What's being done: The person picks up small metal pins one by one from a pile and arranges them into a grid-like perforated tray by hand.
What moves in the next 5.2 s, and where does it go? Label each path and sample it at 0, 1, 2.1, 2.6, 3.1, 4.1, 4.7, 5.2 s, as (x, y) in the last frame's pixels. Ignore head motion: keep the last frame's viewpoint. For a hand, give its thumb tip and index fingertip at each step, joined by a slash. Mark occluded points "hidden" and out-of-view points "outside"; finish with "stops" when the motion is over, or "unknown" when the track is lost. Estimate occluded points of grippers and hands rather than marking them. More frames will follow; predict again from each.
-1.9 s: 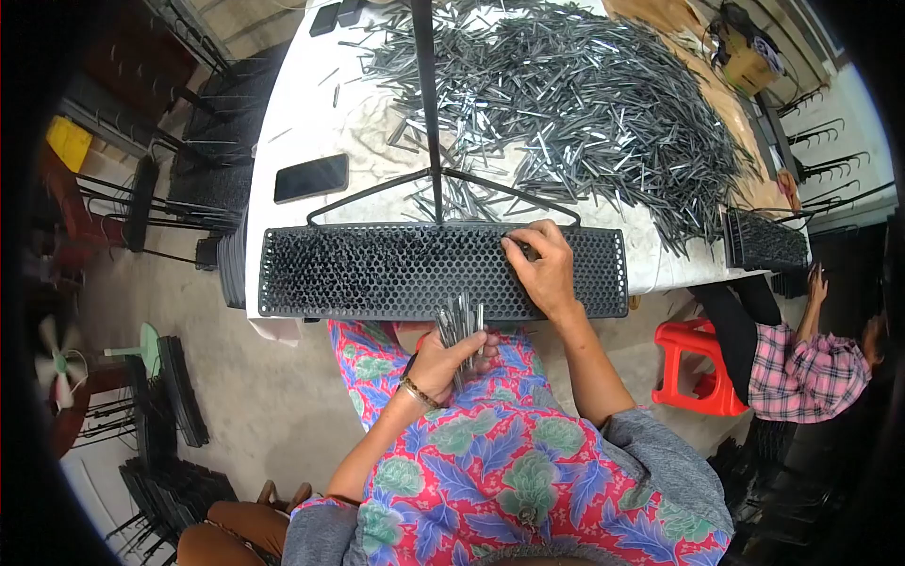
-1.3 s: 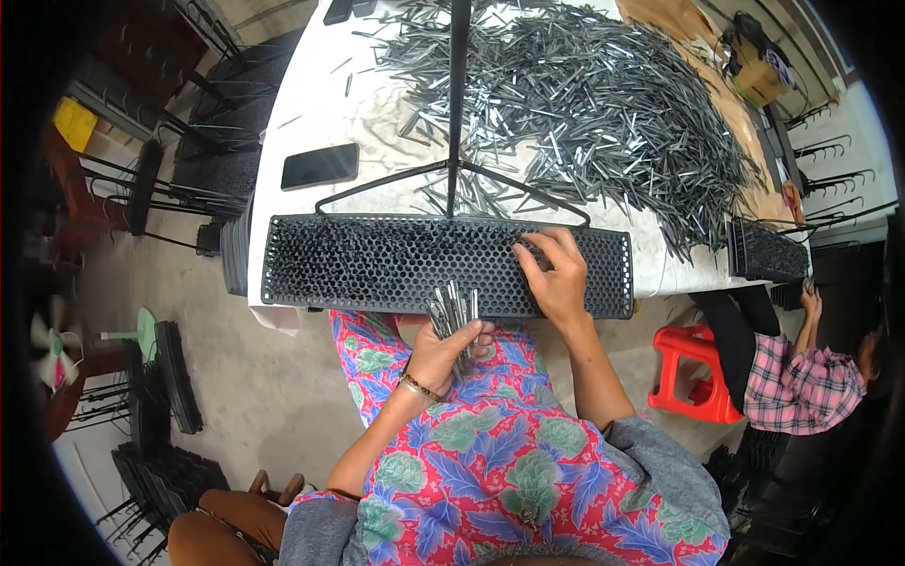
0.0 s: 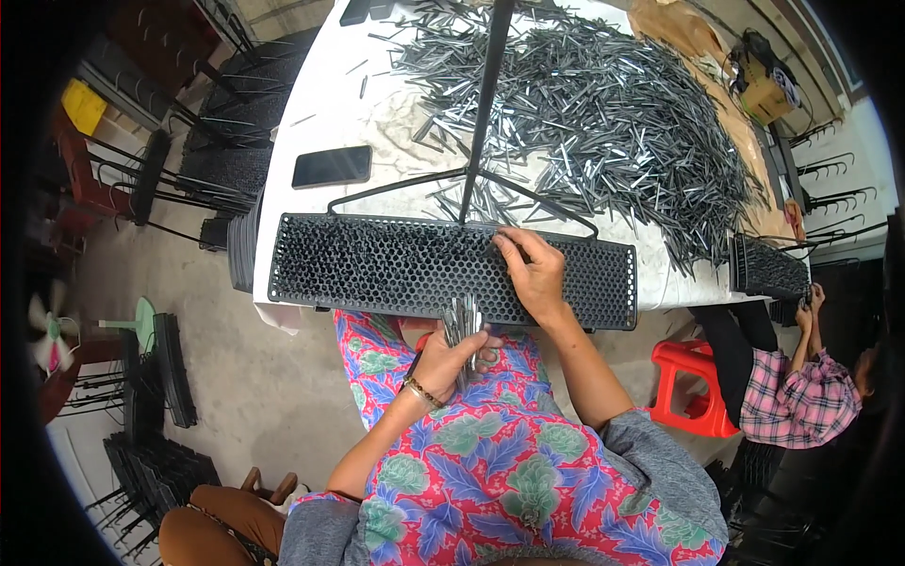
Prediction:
right hand: (503, 242)/(504, 233) (498, 245)/(498, 233) (495, 245)/(494, 235) (498, 247)/(498, 239) (491, 255)/(489, 243) (508, 241)/(511, 230) (496, 268)/(496, 259) (530, 239)/(527, 234)

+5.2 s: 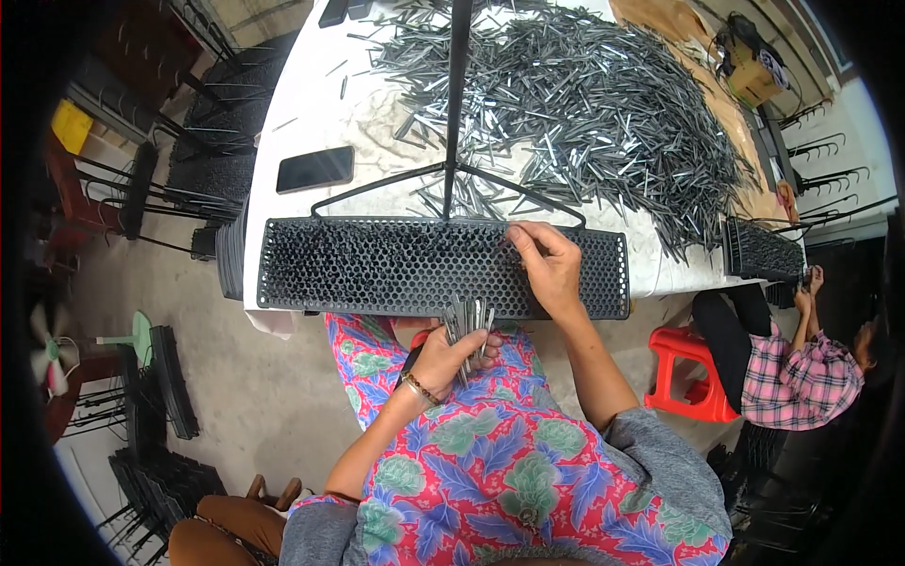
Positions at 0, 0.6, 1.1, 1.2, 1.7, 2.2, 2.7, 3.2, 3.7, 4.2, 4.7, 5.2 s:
bundle of metal pins: (467, 324) (455, 321) (447, 318) (449, 318) (452, 320) (445, 317) (440, 315) (442, 319) (447, 320) (442, 316) stops
small metal pin: hidden hidden hidden hidden hidden hidden hidden hidden hidden (456, 304) (455, 282) hidden
left hand: (482, 333)/(489, 330) (476, 328)/(481, 319) (470, 328)/(475, 317) (470, 328)/(474, 318) (470, 329)/(478, 319) (466, 323)/(473, 315) (459, 317)/(467, 311) (465, 324)/(470, 317) (468, 329)/(474, 315) (462, 323)/(471, 314) (448, 317)/(458, 311) (456, 322)/(464, 317)
right hand: (516, 231)/(513, 227) (487, 258)/(491, 244) (477, 251)/(474, 250) (470, 237)/(470, 234) (456, 242)/(456, 235) (453, 252)/(456, 239) (469, 268)/(468, 268) (475, 245)/(476, 237) (467, 252)/(468, 242) (458, 281)/(458, 275) (458, 259)/(456, 260) (449, 239)/(449, 231)

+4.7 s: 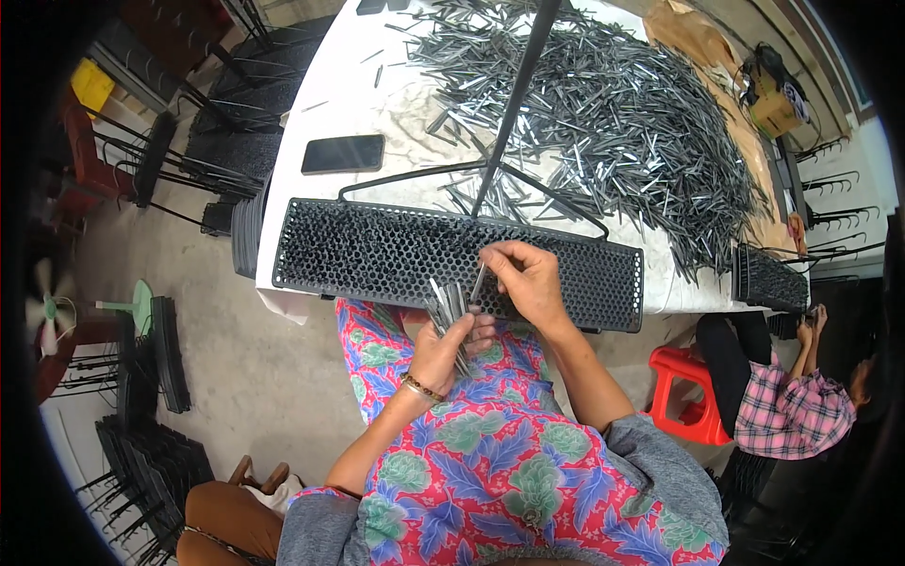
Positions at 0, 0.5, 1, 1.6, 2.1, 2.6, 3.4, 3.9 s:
right hand: (484, 258)/(480, 258) (477, 237)/(477, 229) (479, 237)/(476, 228) (471, 254)/(472, 242) (481, 292)/(477, 292) (488, 283)/(486, 282) (490, 251)/(489, 242) (489, 287)/(484, 283)

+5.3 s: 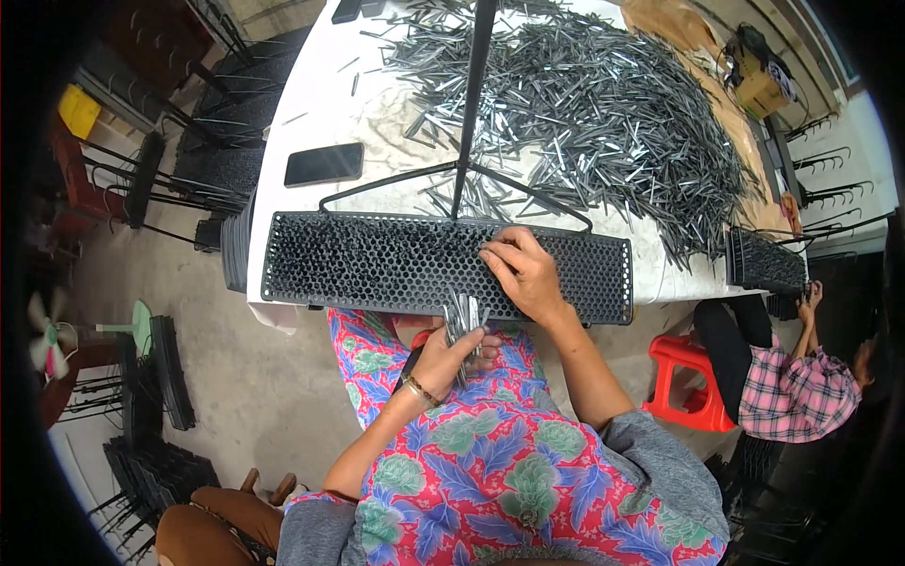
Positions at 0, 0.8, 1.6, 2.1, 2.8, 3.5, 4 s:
right hand: (490, 256)/(490, 246) (488, 261)/(484, 259) (484, 250)/(484, 241) (476, 308)/(477, 302) (500, 242)/(502, 233) (489, 262)/(491, 250) (482, 301)/(478, 300)

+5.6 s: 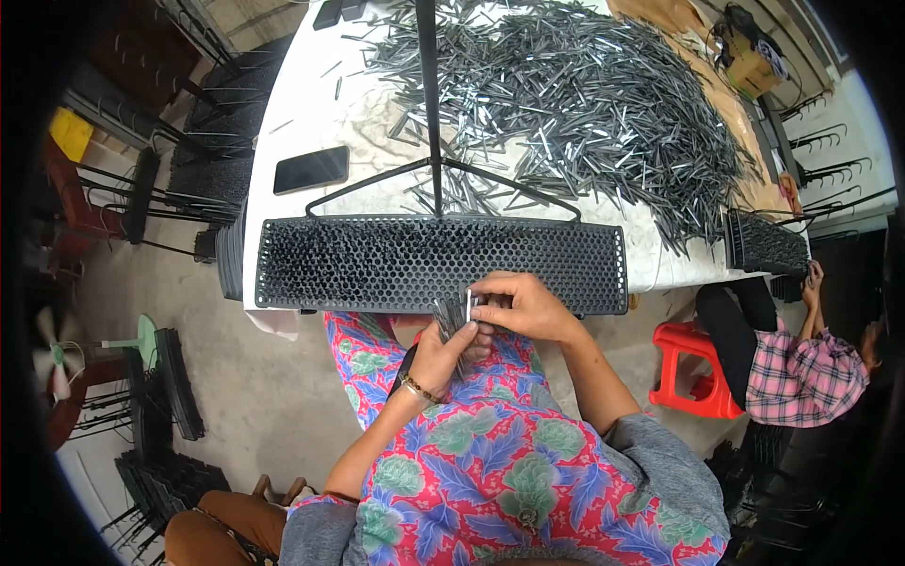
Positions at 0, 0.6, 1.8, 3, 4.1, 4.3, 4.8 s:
right hand: (476, 311)/(472, 298) (480, 318)/(481, 311) (498, 243)/(504, 232) (511, 233)/(511, 224) (486, 290)/(484, 291) (490, 290)/(488, 291) (497, 242)/(500, 232)

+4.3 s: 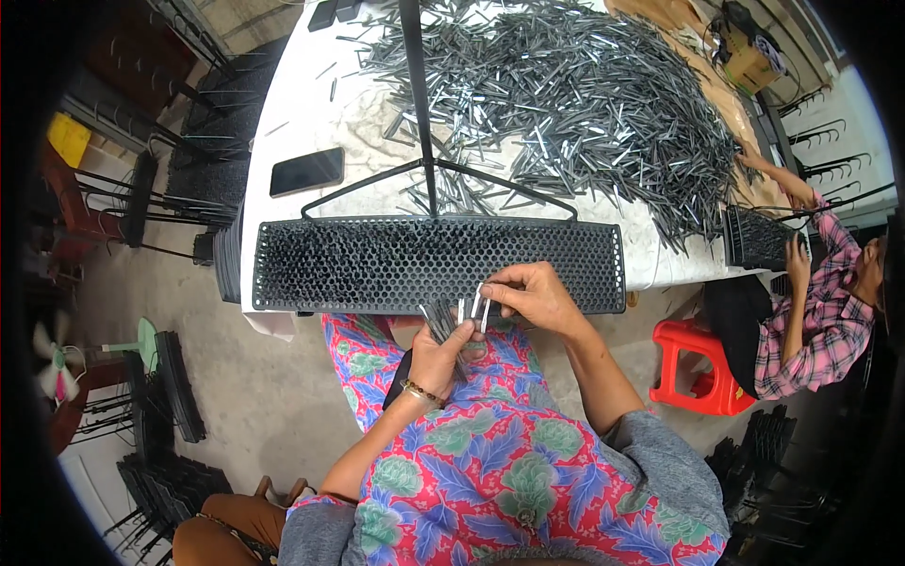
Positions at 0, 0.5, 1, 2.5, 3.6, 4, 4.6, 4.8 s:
left hand: (468, 323)/(466, 315) (478, 331)/(482, 324) (476, 328)/(482, 322) (476, 328)/(487, 325) (472, 324)/(481, 319) stops
right hand: (486, 291)/(484, 291) (493, 242)/(495, 231) (482, 289)/(483, 277) (496, 256)/(499, 245) (498, 259)/(497, 246) (478, 297)/(472, 298) (482, 257)/(482, 242) (481, 279)/(480, 266)

